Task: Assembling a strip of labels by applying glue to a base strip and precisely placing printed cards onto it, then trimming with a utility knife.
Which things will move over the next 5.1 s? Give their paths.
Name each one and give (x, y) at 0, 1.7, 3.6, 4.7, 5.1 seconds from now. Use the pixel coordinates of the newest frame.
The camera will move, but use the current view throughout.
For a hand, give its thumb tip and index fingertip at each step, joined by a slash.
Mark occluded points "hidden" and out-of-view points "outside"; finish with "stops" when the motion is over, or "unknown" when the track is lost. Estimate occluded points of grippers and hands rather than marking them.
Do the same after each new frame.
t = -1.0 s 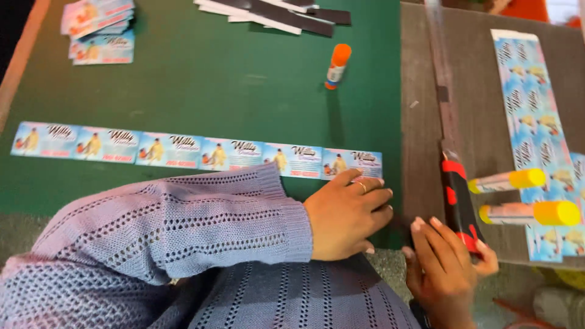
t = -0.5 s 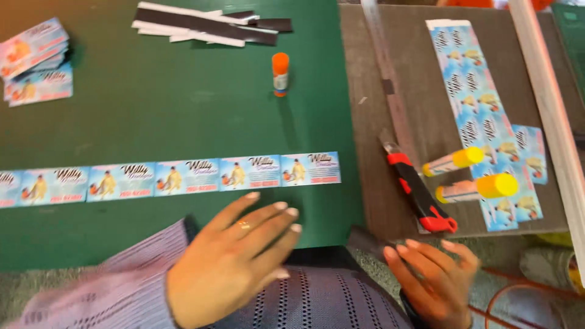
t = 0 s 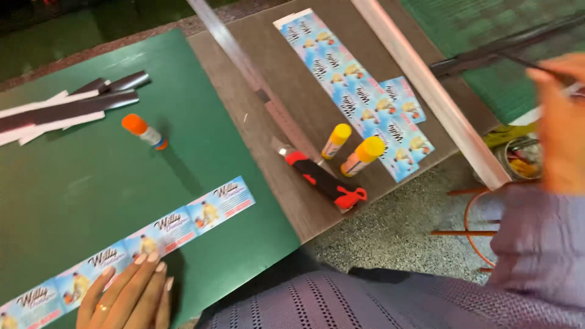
red and black utility knife: (320, 178) (320, 178) outside outside outside
left hand: (161, 272)/(163, 268) outside outside outside outside
right hand: (530, 72)/(542, 67) (375, 145)/(387, 155) (149, 291)/(148, 248) outside outside

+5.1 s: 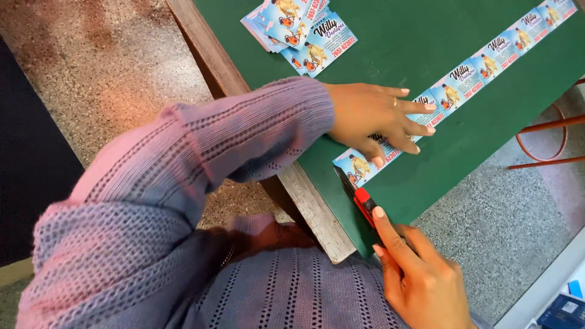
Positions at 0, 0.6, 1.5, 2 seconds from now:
left hand: (374, 163)/(413, 154) (365, 175)/(403, 161) (357, 176)/(404, 158) (357, 173)/(403, 159)

